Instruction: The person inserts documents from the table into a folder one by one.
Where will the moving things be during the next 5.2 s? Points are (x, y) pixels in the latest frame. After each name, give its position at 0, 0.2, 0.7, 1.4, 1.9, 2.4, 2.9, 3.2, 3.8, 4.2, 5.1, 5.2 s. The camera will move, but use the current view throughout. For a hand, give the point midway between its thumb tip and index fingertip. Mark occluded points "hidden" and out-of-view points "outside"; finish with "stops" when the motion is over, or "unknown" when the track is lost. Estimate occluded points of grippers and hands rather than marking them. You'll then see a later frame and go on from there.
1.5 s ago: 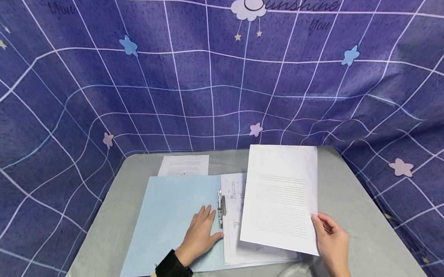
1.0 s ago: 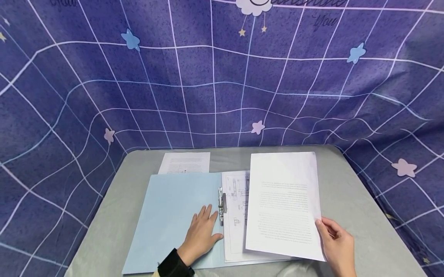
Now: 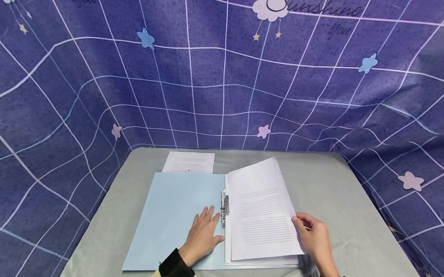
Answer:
white sheet with a block of printed text: (262, 211) (259, 212) (257, 215) stops
right hand: (289, 217) (285, 217) (282, 218) (283, 224) (287, 219) (258, 230) (250, 240) stops

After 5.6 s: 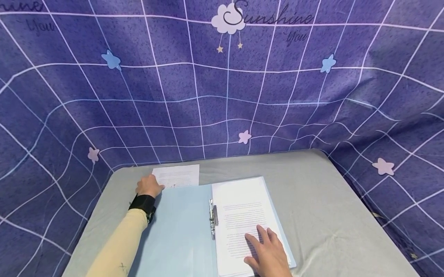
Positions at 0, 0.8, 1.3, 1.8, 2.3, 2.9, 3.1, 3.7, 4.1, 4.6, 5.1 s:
printed sheet with red marks: (176, 176) (177, 177) (175, 173) (174, 169) (185, 156) (205, 161) (215, 170) (230, 191) (230, 196) (244, 193) (263, 192)
left hand: (154, 184) (150, 183) (145, 172) (146, 158) (152, 144) (164, 151) (173, 159) (188, 174) (189, 176) (197, 183) (204, 221)

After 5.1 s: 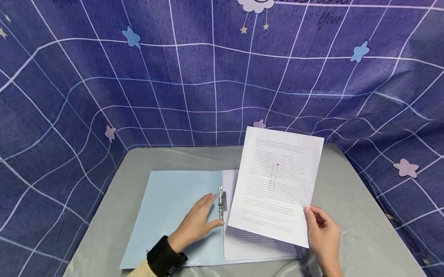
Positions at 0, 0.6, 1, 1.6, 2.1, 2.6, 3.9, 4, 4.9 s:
printed sheet with red marks: (275, 185) (280, 194) (276, 196) (261, 206) (255, 209) stops
left hand: (215, 207) (215, 224) unknown
right hand: (301, 207) (307, 213) (305, 213) (288, 213) (280, 212) (280, 212) (251, 230) (251, 230) unknown

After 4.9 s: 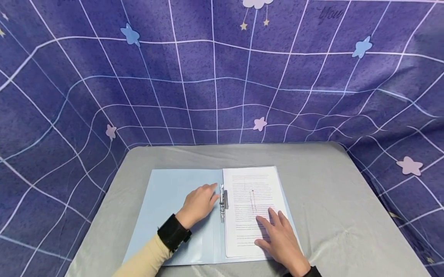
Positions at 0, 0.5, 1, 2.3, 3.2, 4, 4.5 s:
left hand: (214, 191) (217, 182) (218, 185) (218, 206) (220, 224) stops

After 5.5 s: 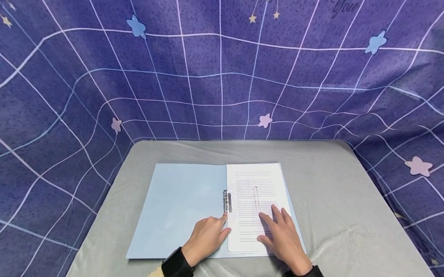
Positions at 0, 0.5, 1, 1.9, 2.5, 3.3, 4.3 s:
light blue clip folder: (219, 208) (219, 208) (219, 208) (219, 208) (221, 210) (223, 211) (256, 206)
left hand: (224, 221) (209, 208) (149, 190) (148, 190) (153, 186) (201, 191) (257, 207)
right hand: (256, 226) (255, 226) (255, 226) (256, 226) (256, 227) (256, 227) (311, 190)

